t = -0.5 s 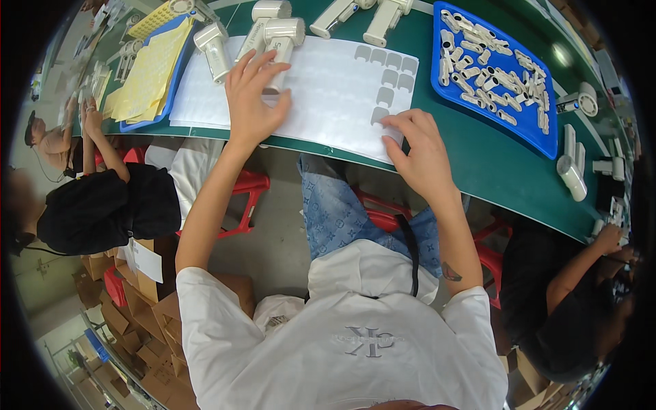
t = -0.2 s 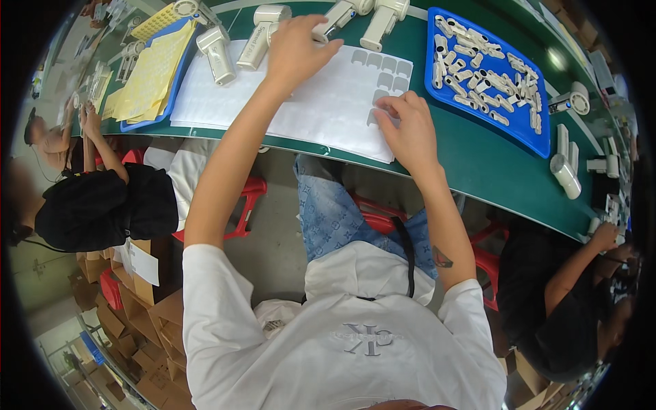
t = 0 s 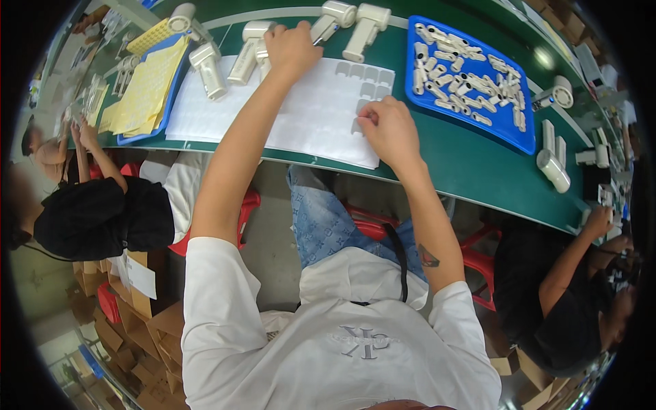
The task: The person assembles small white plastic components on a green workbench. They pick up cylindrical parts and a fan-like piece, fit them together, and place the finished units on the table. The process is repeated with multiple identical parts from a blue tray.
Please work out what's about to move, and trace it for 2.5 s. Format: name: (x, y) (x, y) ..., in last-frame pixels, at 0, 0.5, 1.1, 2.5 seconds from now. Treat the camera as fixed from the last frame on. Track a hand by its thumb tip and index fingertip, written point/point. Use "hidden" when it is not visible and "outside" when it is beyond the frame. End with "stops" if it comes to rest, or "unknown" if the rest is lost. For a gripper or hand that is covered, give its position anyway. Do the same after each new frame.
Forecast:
white handheld fan: (329, 22) (299, 1) (304, 108) (355, 141)
small grey sticker: (361, 123) (355, 123) (372, 139) (364, 143)
left hand: (321, 48)/(307, 25) outside (313, 67)/(294, 50) (389, 158)/(378, 132)
right hand: (362, 122)/(364, 119) (360, 119)/(360, 118) (380, 135)/(384, 128) (374, 150)/(390, 133)

